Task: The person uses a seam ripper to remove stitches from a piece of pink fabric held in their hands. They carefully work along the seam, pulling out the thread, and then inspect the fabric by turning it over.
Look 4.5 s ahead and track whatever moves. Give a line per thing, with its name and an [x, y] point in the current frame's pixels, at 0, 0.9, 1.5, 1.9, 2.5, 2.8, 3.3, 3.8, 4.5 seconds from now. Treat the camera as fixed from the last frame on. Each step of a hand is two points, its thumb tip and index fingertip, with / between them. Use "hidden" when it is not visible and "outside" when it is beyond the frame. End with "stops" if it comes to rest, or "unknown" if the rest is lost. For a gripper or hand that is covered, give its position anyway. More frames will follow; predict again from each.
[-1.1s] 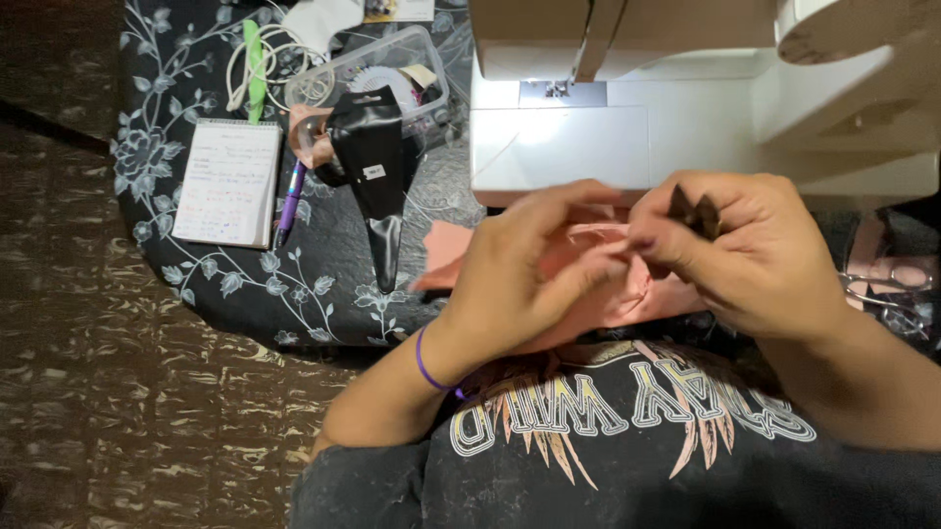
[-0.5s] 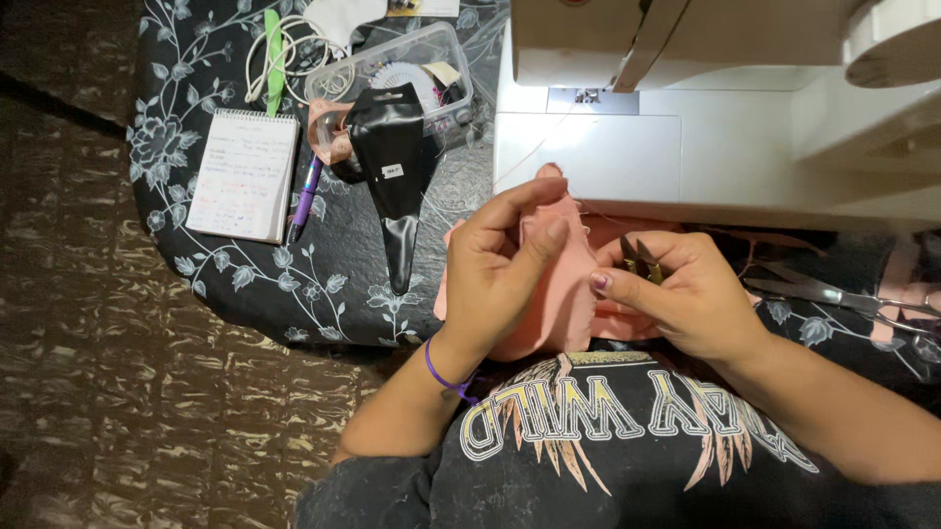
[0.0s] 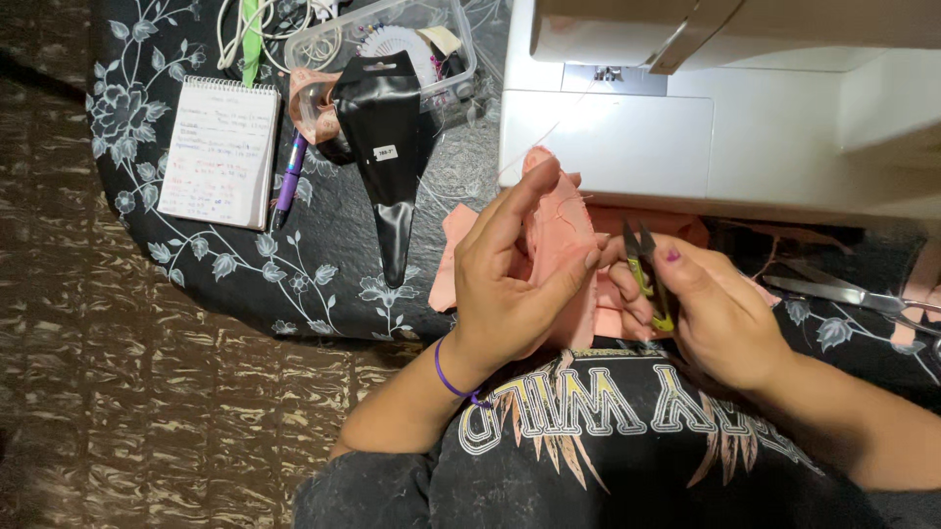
pink fabric piece: [559, 257] [562, 295] [576, 305] [568, 302] [564, 314] [563, 317] [478, 204] [510, 165] [508, 190]
yellow-handled thread snips: [647, 275] [693, 279] [725, 336] [700, 307] [680, 299] [684, 297] [731, 249] [840, 212] [842, 267]
left hand: [590, 250]/[548, 169] [557, 385]/[557, 359] [515, 302]/[518, 344] [511, 291]/[514, 337] [476, 207]/[493, 214] [479, 206]/[493, 223] [309, 24]/[331, 88] [357, 10]/[328, 45] [360, 138]/[334, 176]
right hand: [658, 242]/[631, 299] [635, 266]/[636, 272] [671, 282]/[674, 300] [663, 274]/[652, 274] [640, 324]/[625, 328] [643, 321]/[639, 334] [678, 264]/[679, 278] [773, 228]/[767, 230] [788, 259]/[794, 232]

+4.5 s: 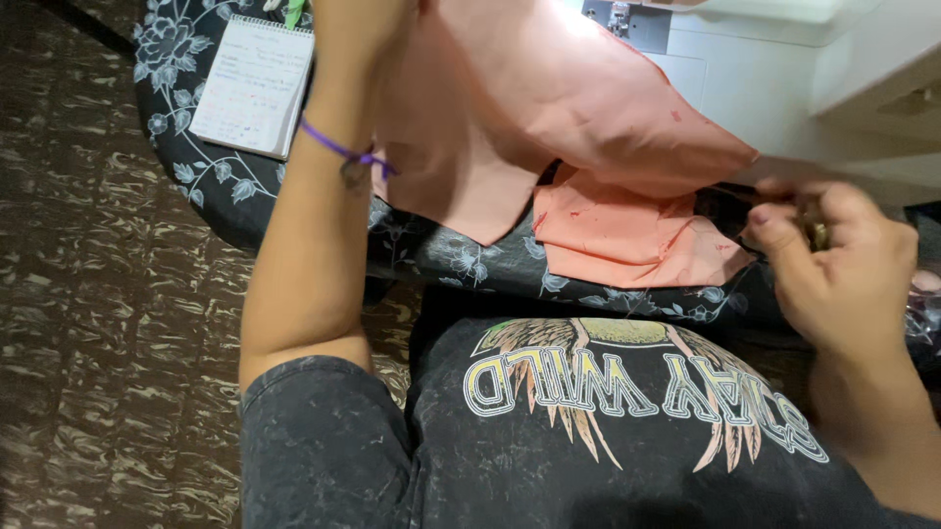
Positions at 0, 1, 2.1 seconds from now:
pink fabric piece: [522, 103] [580, 302] [790, 262]
yellow-handled thread snips: [810, 225] [750, 236] hidden
left hand: [401, 34]/[373, 69] [479, 55]/[499, 50] [396, 136]/[393, 145]
right hand: [763, 211]/[769, 188] [673, 286]/[681, 313] outside/[915, 165]

